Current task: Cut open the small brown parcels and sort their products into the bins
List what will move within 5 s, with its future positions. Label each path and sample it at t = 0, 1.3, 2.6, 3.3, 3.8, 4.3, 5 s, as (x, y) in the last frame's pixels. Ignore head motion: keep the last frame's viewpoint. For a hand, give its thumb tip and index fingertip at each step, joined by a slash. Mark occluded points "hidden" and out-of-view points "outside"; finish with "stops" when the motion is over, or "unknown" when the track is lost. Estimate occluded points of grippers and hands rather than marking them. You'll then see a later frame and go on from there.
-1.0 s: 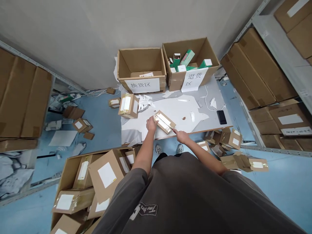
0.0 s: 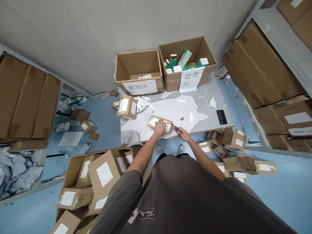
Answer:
red and black utility knife: (177, 131) (173, 125) (182, 122) (175, 123) (176, 121) (186, 116) (178, 118)
left hand: (164, 132)/(166, 124) (165, 130)/(164, 121) (163, 124)/(165, 118) (163, 123)/(163, 117) (163, 126)/(163, 118) (165, 132)/(165, 119) (161, 124)/(159, 115)
right hand: (178, 131)/(176, 129) (176, 126)/(173, 125) (182, 117)/(180, 121) (176, 125)/(174, 122) (177, 123)/(175, 120) (185, 117)/(185, 115) (178, 115)/(177, 116)

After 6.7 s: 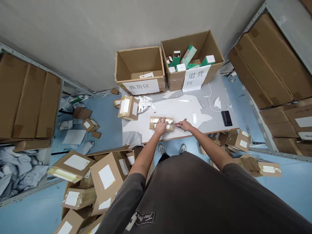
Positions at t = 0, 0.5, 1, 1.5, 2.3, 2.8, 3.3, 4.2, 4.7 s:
red and black utility knife: (177, 125) (177, 124) (183, 128) (180, 128) (178, 123) (192, 124) (195, 124) (198, 123) (198, 123)
left hand: (167, 131)/(168, 124) (168, 131)/(169, 124) (169, 125)/(169, 120) (169, 124)/(169, 119) (167, 126)/(169, 123) (164, 119)/(160, 118) (160, 123)/(157, 120) (151, 128)/(151, 123) (149, 130)/(151, 125)
right hand: (177, 125)/(177, 127) (178, 126)/(178, 127) (182, 127)/(182, 130) (179, 129)/(179, 127) (180, 125)/(179, 122) (193, 117)/(192, 121) unknown

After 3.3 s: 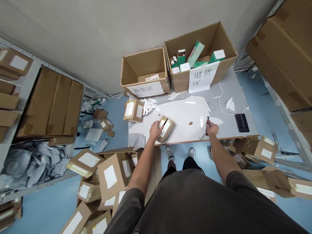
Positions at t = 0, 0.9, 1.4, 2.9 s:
red and black utility knife: (201, 127) (208, 126) stops
left hand: (162, 126)/(160, 122) (153, 131)/(153, 126) (151, 133)/(153, 128) (161, 144)/(160, 142)

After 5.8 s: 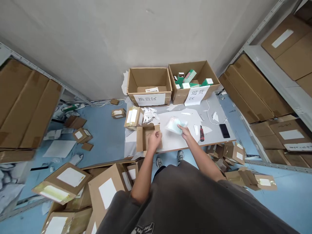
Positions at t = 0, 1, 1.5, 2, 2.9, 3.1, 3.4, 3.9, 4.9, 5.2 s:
green and white product box: (179, 125) (174, 129) (178, 127) (179, 130) (178, 130) (180, 127) (181, 122) stops
clear bubble wrap bag: (175, 125) (173, 133) (177, 130) (168, 134) (170, 133) hidden hidden hidden hidden hidden
left hand: (160, 135)/(159, 133) (173, 133)/(169, 132) (179, 135)/(174, 130) (167, 137)/(164, 134) (177, 133)/(174, 133) (178, 129)/(175, 130) (177, 123)/(173, 123) (175, 121)/(170, 120) (176, 125)/(171, 118) (183, 128)/(175, 118)
right hand: (177, 125)/(177, 124) (178, 135)/(178, 135) (181, 133)/(181, 135) (164, 135)/(163, 137) (179, 130)/(181, 130) (181, 127)/(183, 127) (182, 124)/(182, 122) (181, 123)/(181, 120) stops

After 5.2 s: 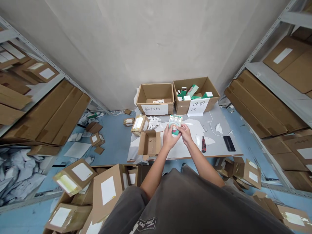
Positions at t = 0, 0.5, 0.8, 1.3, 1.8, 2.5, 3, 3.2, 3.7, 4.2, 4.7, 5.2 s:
green and white product box: (175, 125) (175, 125) (175, 127) (171, 124) (174, 126) (167, 126) (161, 123) (159, 116) (149, 93) (146, 102) (146, 102) hidden
left hand: (179, 133)/(173, 124) (174, 130)/(173, 126) (173, 131)/(171, 125) (176, 130)/(172, 123) (171, 131)/(170, 127) (164, 131)/(162, 125) (158, 132)/(159, 123) (156, 125)/(157, 117) (148, 99)/(147, 92) (144, 103)/(141, 96) (162, 126)/(162, 118) (175, 152)/(176, 145)
right hand: (176, 126)/(179, 126) (176, 126)/(177, 124) (176, 128)/(179, 124) (177, 126)/(176, 124) (178, 126)/(180, 122) (170, 126)/(172, 122) (160, 127)/(165, 115) (158, 126)/(161, 108) (152, 99)/(148, 91) (153, 102)/(151, 94) (171, 127)/(171, 117) (177, 147)/(178, 140)

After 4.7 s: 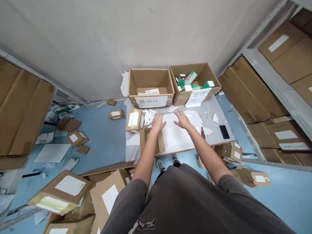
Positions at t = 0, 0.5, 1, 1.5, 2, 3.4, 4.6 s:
small brown cardboard parcel: (152, 141) (152, 141) (152, 141) (150, 144) (154, 140) (155, 142) (225, 139)
clear bubble wrap bag: hidden (176, 135) (180, 139) (157, 139) (151, 140) (154, 146) (224, 144)
left hand: (165, 122)/(164, 113) (178, 147)/(178, 140) (177, 148)/(174, 139) (156, 145)/(152, 137) (148, 154)/(145, 144) (153, 158)/(152, 156) (217, 151)/(217, 150)
right hand: (174, 122)/(173, 112) (178, 141)/(178, 133) (185, 136)/(183, 135) (158, 138)/(154, 138) (147, 147)/(145, 147) (153, 159)/(152, 149) (220, 157)/(224, 154)

